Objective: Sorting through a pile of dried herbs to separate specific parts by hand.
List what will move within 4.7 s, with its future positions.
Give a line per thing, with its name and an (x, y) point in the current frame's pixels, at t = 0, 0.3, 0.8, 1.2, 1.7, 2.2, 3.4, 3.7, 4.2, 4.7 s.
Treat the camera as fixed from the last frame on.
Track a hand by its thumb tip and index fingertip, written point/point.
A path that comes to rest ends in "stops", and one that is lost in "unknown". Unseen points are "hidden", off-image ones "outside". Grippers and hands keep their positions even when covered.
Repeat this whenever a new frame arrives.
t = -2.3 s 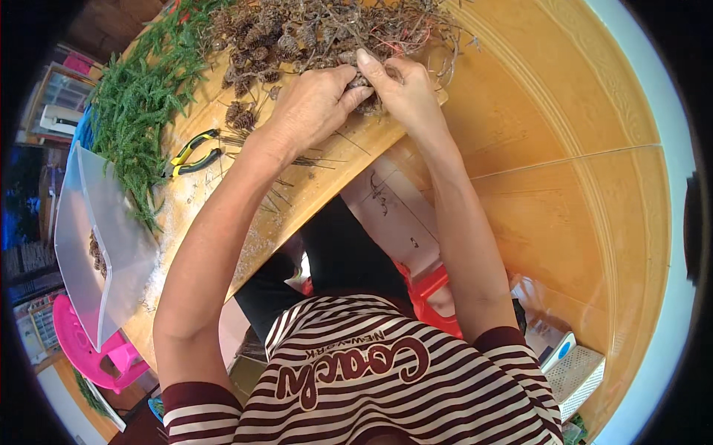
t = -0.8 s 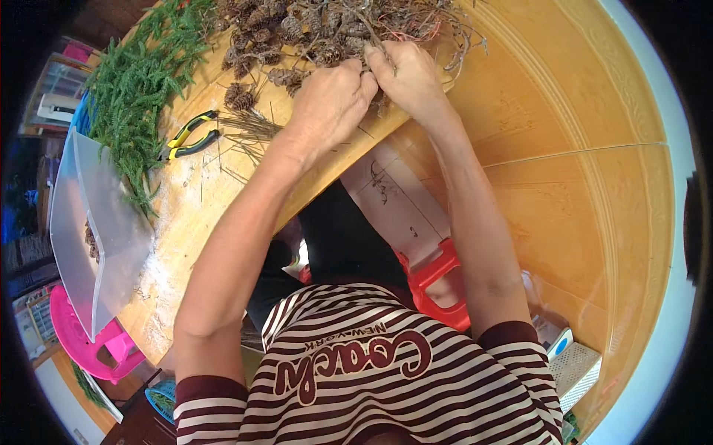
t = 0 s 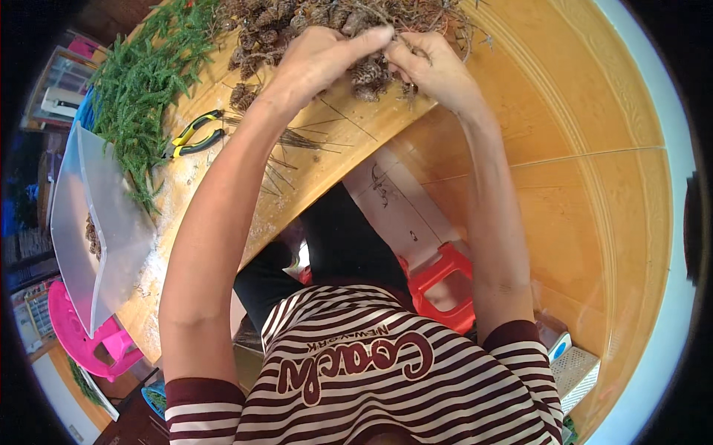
dried branch with pine cones: (379, 27) (386, 33) (388, 37) (379, 39) (369, 32) (367, 34) (394, 26) (397, 26) (396, 37) (385, 43)
small brown pine cones: (369, 76) (378, 72) (371, 78) (363, 99) (351, 102) (353, 107) hidden hidden hidden hidden
left hand: (367, 35)/(349, 63) (368, 31)/(365, 66) (334, 33)/(333, 57) (390, 70)/(376, 93) (393, 97)/(373, 111) (390, 117)/(376, 130) (194, 137)/(193, 120) (391, 62)/(385, 52) (387, 74)/(370, 70) (386, 75)/(376, 57)
right hand: (383, 46)/(393, 65) (377, 45)/(383, 66) (389, 52)/(385, 66) (381, 51)/(384, 73) (371, 39)/(370, 62) (356, 49)/(372, 69) (430, 34)/(435, 67) (427, 36)/(438, 70) (413, 37)/(415, 53) (401, 48)/(396, 55)

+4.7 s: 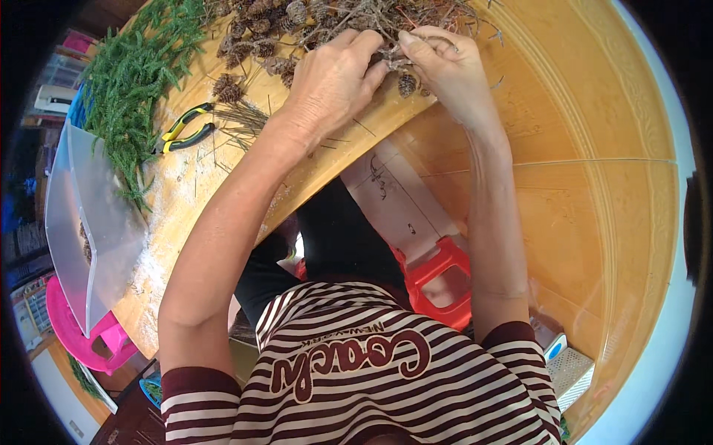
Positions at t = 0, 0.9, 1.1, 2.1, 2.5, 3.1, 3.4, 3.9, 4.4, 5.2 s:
dried branch with pine cones: (384, 31) (372, 36) (367, 30) (384, 16) (404, 23) hidden hidden hidden hidden hidden
dried twig with pine cones: hidden hidden hidden hidden hidden (373, 59) (372, 59) (354, 62) (348, 69) (347, 73)
cluster of brown pine cones: hidden hidden (369, 81) (374, 84) (345, 98) (355, 84) (350, 94) (350, 99) (347, 103) (346, 113)
left hand: (385, 65)/(375, 47) (369, 68)/(362, 60) (365, 62)/(357, 59) (376, 90)/(373, 77) (339, 93)/(339, 96) (367, 84)/(345, 82) (350, 91)/(343, 92) (346, 94)/(347, 97) (354, 100)/(355, 108) (338, 108)/(344, 108)
right hand: (402, 37)/(396, 44) (385, 61)/(377, 61) (375, 60)/(383, 65) (403, 18)/(405, 38) (436, 14)/(429, 38) (458, 99)/(445, 92) (380, 77)/(371, 70) (362, 76)/(355, 70) (358, 77)/(357, 75) (355, 77)/(349, 71)

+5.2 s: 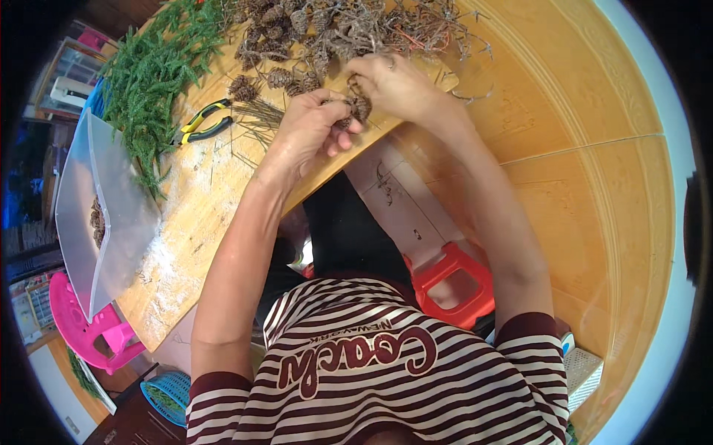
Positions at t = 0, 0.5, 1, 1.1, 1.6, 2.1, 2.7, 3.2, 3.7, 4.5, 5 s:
dried twig with pine cones: (354, 76) (357, 77) (369, 85) (373, 87) (357, 94) (377, 77) (386, 74) (368, 70) (379, 50) (400, 61) (402, 66)
small brown pine cone: hidden hidden hidden (383, 109) (375, 101) (367, 92) (372, 91) (367, 83) hidden hidden hidden
left hand: (347, 104)/(352, 105) (352, 104)/(356, 105) (368, 100)/(369, 108) (371, 105)/(369, 118) (371, 128)/(371, 136) (81, 187)/(81, 173) (158, 137)/(152, 116) (377, 88)/(357, 99) (398, 134)/(386, 145) (404, 81)/(382, 76) (395, 82)/(381, 74)
right hand: (362, 78)/(356, 73) (346, 72)/(369, 86) (354, 75)/(372, 78) (357, 71)/(373, 70) (359, 74)/(366, 71) (361, 62)/(377, 75) (370, 58)/(381, 77) (360, 55)/(372, 71) (368, 30)/(387, 55) (407, 69)/(412, 75) (397, 54)/(419, 69)

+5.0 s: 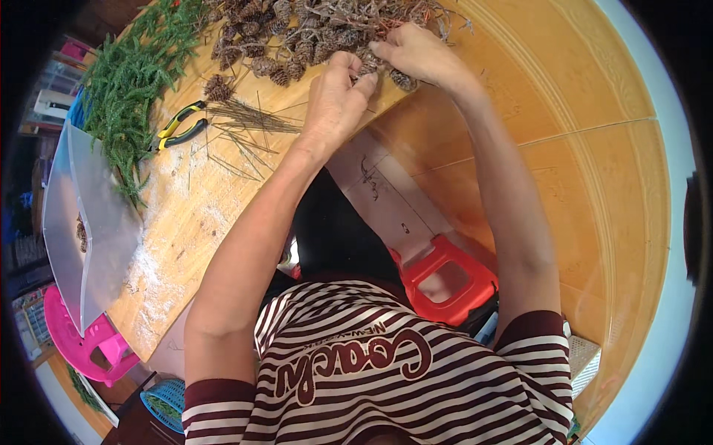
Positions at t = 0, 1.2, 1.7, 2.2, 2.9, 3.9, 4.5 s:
dried twig with pine cones: (381, 58) (376, 63) (386, 53) (384, 59) (362, 70) (372, 37) (394, 41)
small gray-brown pine cone: (404, 79) (394, 77) (403, 66) (388, 68) (368, 83) hidden hidden
left hand: (373, 74)/(359, 67) (378, 74)/(368, 79) (379, 76)/(383, 80) (399, 66)/(397, 88) (375, 88)/(360, 90) (67, 232)/(57, 223) (314, 104)/(323, 108)
right hand: (375, 45)/(398, 60) (367, 50)/(371, 65) (378, 44)/(379, 61) (374, 46)/(372, 62) (364, 53)/(372, 68) (369, 62)/(363, 49) (377, 50)/(388, 45)

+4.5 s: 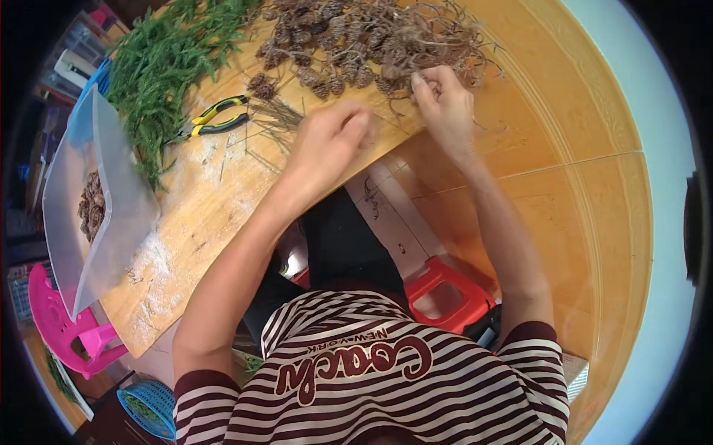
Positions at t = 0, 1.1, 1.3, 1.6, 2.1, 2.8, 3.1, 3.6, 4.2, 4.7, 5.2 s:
forked dried branch with pine cones: hidden (396, 67) (392, 66) (393, 64) (396, 68) (399, 57) (400, 54) (394, 57) (394, 54) (393, 56) (408, 55)
handful of brown pine cones: hidden (385, 86) (382, 86) (386, 89) (383, 94) (399, 100) (403, 113) (355, 113) (374, 96) (386, 86) (423, 109)
left hand: (364, 118)/(367, 124) (396, 96)/(389, 85) (391, 90)/(381, 82) (400, 96)/(394, 101) (395, 106)/(391, 108) (413, 103)/(410, 107) (417, 111)/(414, 116) (374, 95)/(375, 97) (394, 70)/(379, 62) (402, 72)/(389, 64) (429, 113)/(421, 115)
right hand: (415, 79)/(423, 76) (411, 94)/(402, 80) (406, 91)/(403, 84) (408, 91)/(410, 85) (411, 91)/(405, 83) (399, 58)/(404, 76) (395, 60)/(401, 78) (399, 57)/(403, 77) (398, 57)/(408, 70) (400, 55)/(398, 58) (405, 52)/(407, 64)

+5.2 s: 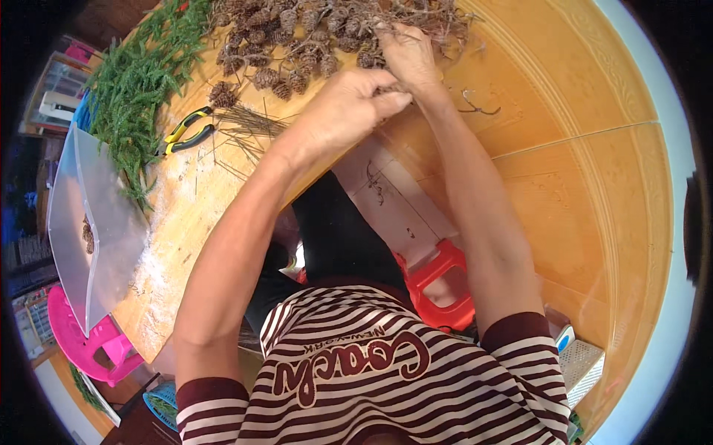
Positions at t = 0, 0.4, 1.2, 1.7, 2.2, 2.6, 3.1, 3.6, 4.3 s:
forked dried branch with pine cones: (373, 31) (378, 35) (367, 36) (374, 35) (369, 38) (360, 39) (367, 32) (361, 34) (371, 24)
handful of brown pine cones: (385, 89) (318, 81) hidden hidden hidden hidden hidden hidden hidden
left hand: (391, 92)/(386, 96) (329, 46)/(336, 59) (60, 224)/(51, 217) (364, 52)/(343, 62) (372, 59)/(362, 67) (362, 53)/(363, 63) (359, 64)/(349, 76) (354, 65)/(342, 80) (386, 119)/(386, 140)
right hand: (368, 28)/(375, 41) (375, 23)/(378, 40) (367, 22)/(370, 43) (373, 20)/(372, 41) (365, 25)/(357, 43) (356, 34)/(356, 53) (355, 34)/(367, 60) (348, 39)/(367, 59) (366, 30)/(377, 52)

